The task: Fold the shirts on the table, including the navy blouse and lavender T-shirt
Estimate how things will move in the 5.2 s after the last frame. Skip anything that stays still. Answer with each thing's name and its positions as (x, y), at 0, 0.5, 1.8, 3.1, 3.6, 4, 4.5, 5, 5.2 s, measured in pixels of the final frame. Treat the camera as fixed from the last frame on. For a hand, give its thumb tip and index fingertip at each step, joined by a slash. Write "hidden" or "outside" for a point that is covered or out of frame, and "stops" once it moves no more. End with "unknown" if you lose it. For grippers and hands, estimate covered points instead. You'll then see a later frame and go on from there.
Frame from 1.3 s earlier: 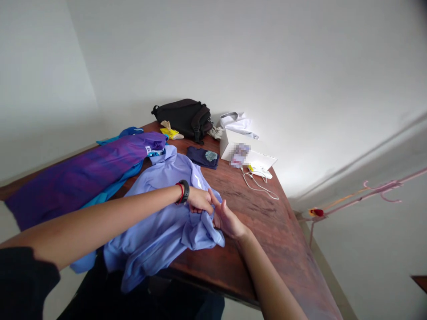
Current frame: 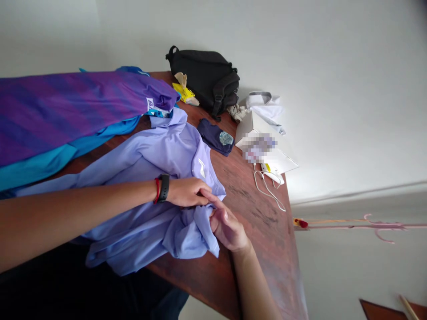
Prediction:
lavender T-shirt: (143, 204) (154, 206) (136, 236) hidden hidden (181, 290) (182, 232) (185, 227) (185, 227)
left hand: (208, 202)/(201, 204) (208, 202)/(202, 205) (184, 235)/(180, 229) unknown
right hand: (222, 211)/(202, 193) (220, 208)/(199, 193) (212, 196)/(226, 176) (183, 307)/(170, 286) unknown

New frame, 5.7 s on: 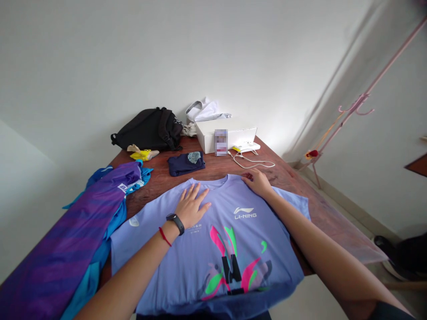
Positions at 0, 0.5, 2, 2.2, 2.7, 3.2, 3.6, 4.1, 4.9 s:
right hand: (243, 178)/(243, 175) (241, 177)/(240, 175) (240, 179)/(238, 178) (240, 179)/(238, 178) (240, 180)/(238, 178) (240, 181)/(238, 178) (240, 181)/(238, 178) (240, 180)/(238, 178) (232, 174)/(233, 176)

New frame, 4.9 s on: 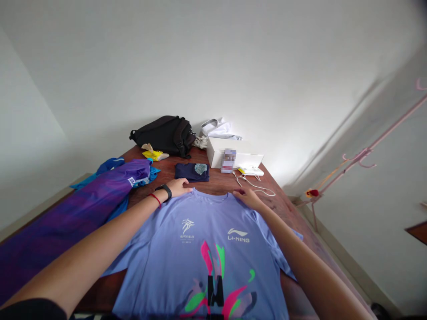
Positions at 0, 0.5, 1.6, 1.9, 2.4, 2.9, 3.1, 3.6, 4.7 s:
lavender T-shirt: (207, 262) (206, 257) (199, 260) (199, 265) (198, 262) (198, 261) (198, 260) (194, 259) (198, 261)
left hand: (192, 189)/(188, 184) (195, 185)/(187, 188) (142, 205)/(147, 189) (150, 208)/(158, 189) (196, 224)/(197, 206) (184, 228)/(186, 210) (175, 231)/(179, 213) (167, 253)/(172, 225) (217, 255)/(220, 229)

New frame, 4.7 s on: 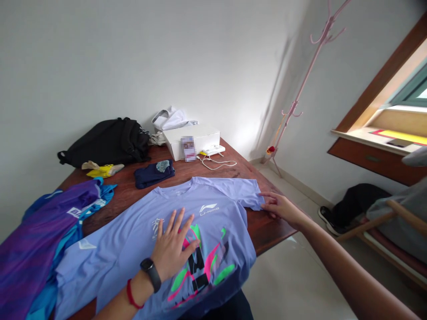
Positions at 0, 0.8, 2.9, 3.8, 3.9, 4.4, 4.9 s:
lavender T-shirt: (180, 253) (177, 257) (185, 248) (178, 249) (173, 254) (170, 260) (171, 260)
left hand: (196, 240)/(194, 216) (196, 239)/(190, 215) (133, 187)/(128, 191) unknown
right hand: (260, 205)/(258, 196) (211, 206)/(209, 195) (205, 168)/(204, 167) (243, 247)/(255, 257) (243, 252)/(253, 259) (240, 228)/(243, 236) (230, 243)/(243, 246)

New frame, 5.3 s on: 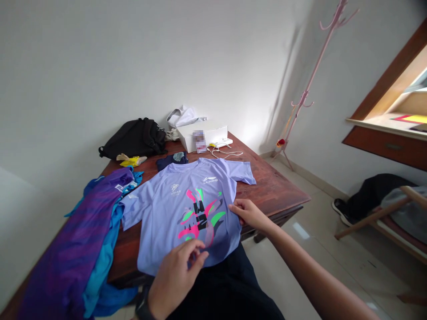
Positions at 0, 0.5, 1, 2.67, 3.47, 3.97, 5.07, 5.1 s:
lavender T-shirt: (189, 218) (186, 213) (186, 214) (197, 229) (180, 218) (182, 214) (178, 215) (178, 215)
left hand: (206, 251)/(205, 249) (224, 212)/(219, 222) (221, 209)/(217, 219) (219, 193)/(222, 186) (199, 223)/(202, 216) (189, 221)/(191, 215) (195, 239)/(194, 239) (195, 239)/(194, 240)
right hand: (228, 206)/(237, 213) (229, 206)/(230, 212) (234, 251)/(236, 250) unknown

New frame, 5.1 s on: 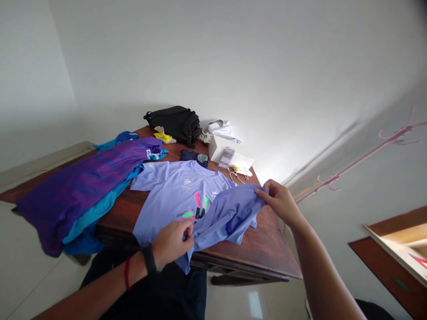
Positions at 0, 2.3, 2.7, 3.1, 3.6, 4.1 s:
lavender T-shirt: (190, 206) hidden (195, 232) (196, 213) (194, 217) (200, 210)

